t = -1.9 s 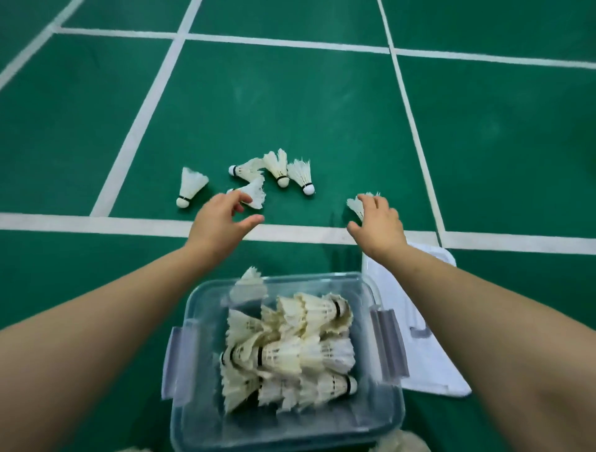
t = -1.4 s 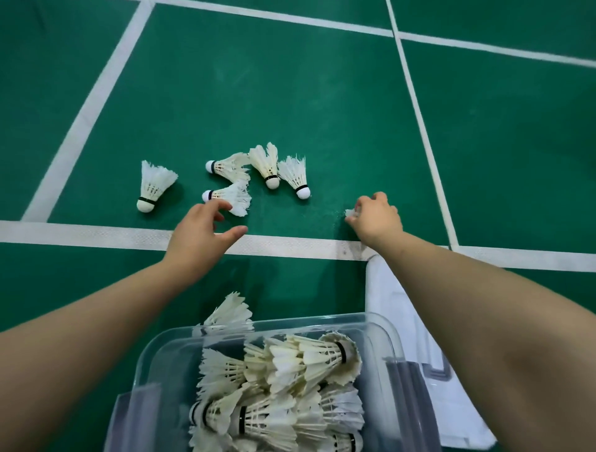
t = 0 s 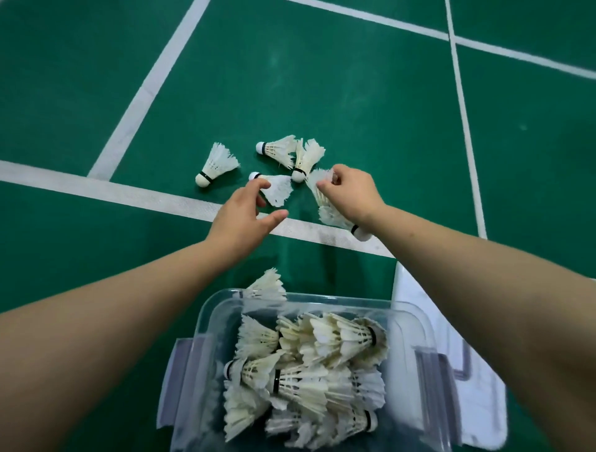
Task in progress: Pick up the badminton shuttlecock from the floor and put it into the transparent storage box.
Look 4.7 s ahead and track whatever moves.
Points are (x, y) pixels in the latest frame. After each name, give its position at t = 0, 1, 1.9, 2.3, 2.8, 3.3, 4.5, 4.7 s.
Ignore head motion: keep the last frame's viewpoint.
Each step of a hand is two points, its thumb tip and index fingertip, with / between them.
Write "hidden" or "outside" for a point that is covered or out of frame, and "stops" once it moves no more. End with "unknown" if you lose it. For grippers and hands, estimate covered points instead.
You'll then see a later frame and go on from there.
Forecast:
white feather shuttlecock: (343, 222) (419, 415) (397, 369) (369, 352) (240, 336) (274, 338) (263, 337) (263, 337)
white feather shuttlecock: (319, 185) (264, 370) hidden hidden hidden hidden hidden hidden
white feather shuttlecock: (273, 187) (273, 187) (273, 187) (273, 187) (273, 187) (273, 187) (273, 187) (250, 185)
white feather shuttlecock: (216, 164) (216, 164) (216, 164) (216, 164) (216, 164) (216, 164) (216, 164) (231, 158)
left hand: (287, 207)/(270, 180) (264, 350)/(260, 348) (367, 353)/(336, 303) (357, 344)/(357, 330) (239, 355)/(242, 348) (254, 344)/(260, 338) (270, 206)/(252, 149) (234, 187)/(234, 155)
right hand: (322, 181)/(336, 189) (340, 349)/(349, 296) (356, 302)/(360, 281) (328, 283)/(336, 243) (326, 258)/(339, 218) (337, 268)/(347, 234) (306, 193)/(312, 173) (304, 190)/(314, 165)

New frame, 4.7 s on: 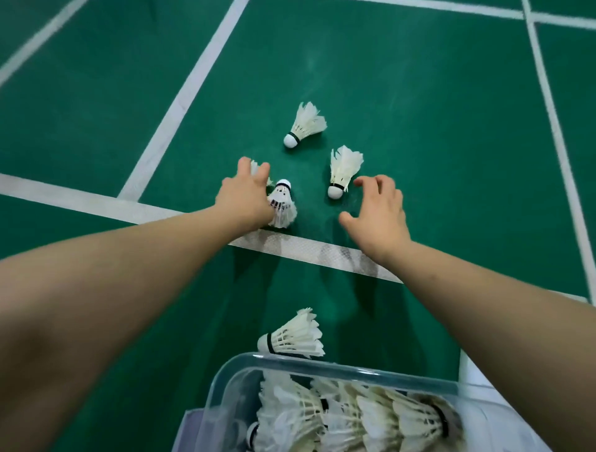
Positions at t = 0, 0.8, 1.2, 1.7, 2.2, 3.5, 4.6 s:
cream feather shuttlecock: (343, 171) (335, 195) (361, 217) outside outside outside outside
white feather shuttlecock: (282, 203) (272, 200) (274, 212) hidden hidden outside outside
white feather shuttlecock: (260, 174) hidden hidden hidden outside hidden hidden
left hand: (263, 208)/(264, 170) (237, 191)/(248, 180) (215, 195)/(232, 172) outside outside outside outside
right hand: (345, 211)/(357, 180) (345, 178)/(358, 181) (381, 189)/(386, 207) outside/(534, 410) outside outside/(454, 433) outside

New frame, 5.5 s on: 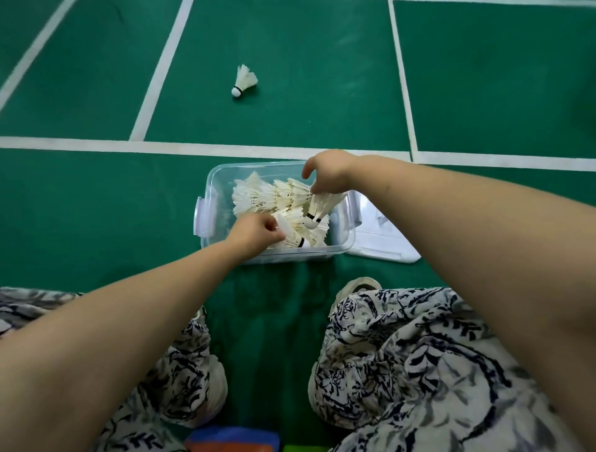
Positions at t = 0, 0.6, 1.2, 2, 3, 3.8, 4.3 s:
cream feather shuttlecock: (320, 208) (320, 201) (288, 219) (264, 235) (277, 240) (263, 288) (263, 288)
transparent storage box: (277, 212) (277, 212) (277, 212) (277, 212) (277, 212) (273, 247) (268, 271)
left hand: (283, 235)/(276, 238) (298, 246)/(283, 243) (275, 222)/(266, 188) (265, 221)/(259, 225) (273, 222)/(257, 233) (243, 184)/(234, 194) (242, 173)/(234, 191)
right hand: (312, 184)/(303, 171) (328, 176)/(308, 170) (290, 186)/(276, 191) (305, 187)/(288, 176) (324, 176)/(313, 156) (279, 200)/(294, 191) (272, 174)/(285, 189)

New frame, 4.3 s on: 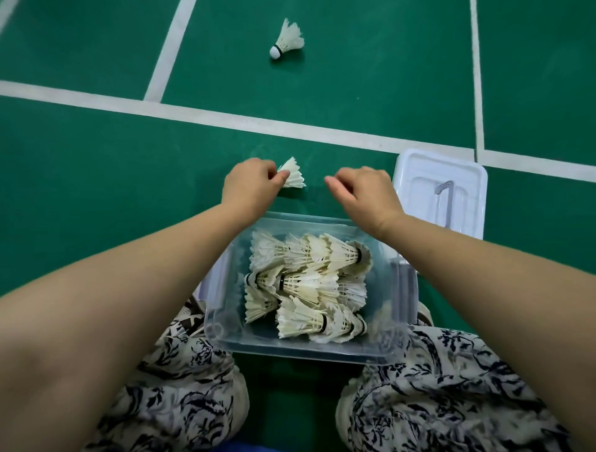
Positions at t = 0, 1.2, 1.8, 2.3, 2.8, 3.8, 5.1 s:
white feather shuttlecock: (289, 174) (288, 162) (268, 226) (269, 272) (300, 238) hidden hidden
transparent storage box: (307, 287) (307, 287) (306, 281) (310, 258) (316, 211) (318, 196) (318, 196)
left hand: (286, 166)/(273, 186) (292, 153)/(273, 159) (257, 232)/(253, 233) (255, 262)/(252, 276) (291, 225)/(285, 234) (308, 127)/(292, 147) (293, 42)/(286, 11)
right hand: (326, 175)/(339, 194) (329, 179)/(324, 182) (319, 219)/(323, 209) (327, 202)/(325, 197) (325, 149)/(327, 149) (362, 93)/(369, 105) (311, 43)/(311, 55)

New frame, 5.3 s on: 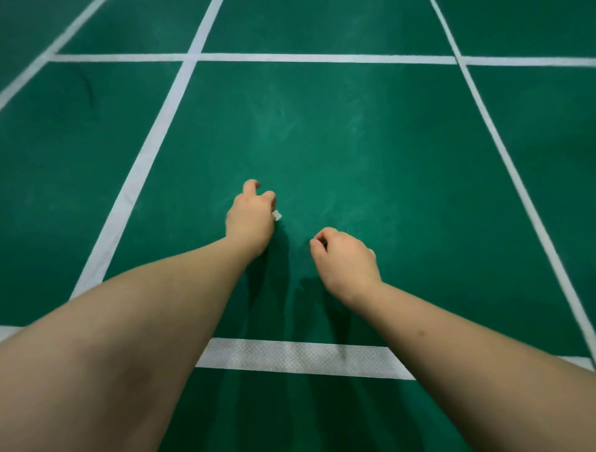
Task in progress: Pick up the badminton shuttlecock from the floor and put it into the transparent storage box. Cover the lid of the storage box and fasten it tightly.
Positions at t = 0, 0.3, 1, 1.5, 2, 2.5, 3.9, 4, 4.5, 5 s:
white feather shuttlecock: (275, 214) (283, 204) outside outside outside outside hidden hidden hidden hidden
left hand: (267, 212)/(266, 208) (283, 220)/(277, 213) outside unknown
right hand: (315, 236)/(314, 245) (323, 254)/(323, 262) outside unknown

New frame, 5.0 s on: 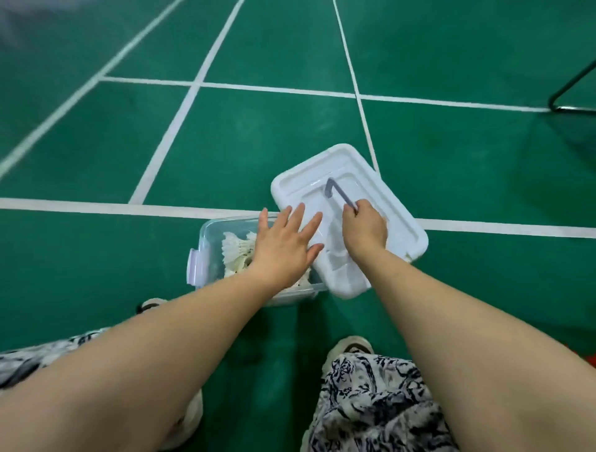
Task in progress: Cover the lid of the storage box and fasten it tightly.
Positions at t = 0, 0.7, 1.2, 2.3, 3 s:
white box lid with handle: (348, 219) (260, 252) (267, 254) stops
left hand: (322, 239)/(318, 206) (246, 259)/(229, 226) (253, 248)/(231, 224) (208, 243)/(189, 262) (208, 243)/(196, 257)
right hand: (351, 203)/(348, 213) (271, 241)/(278, 244) (284, 236)/(293, 216) (314, 239)/(339, 250) (324, 236)/(333, 247)

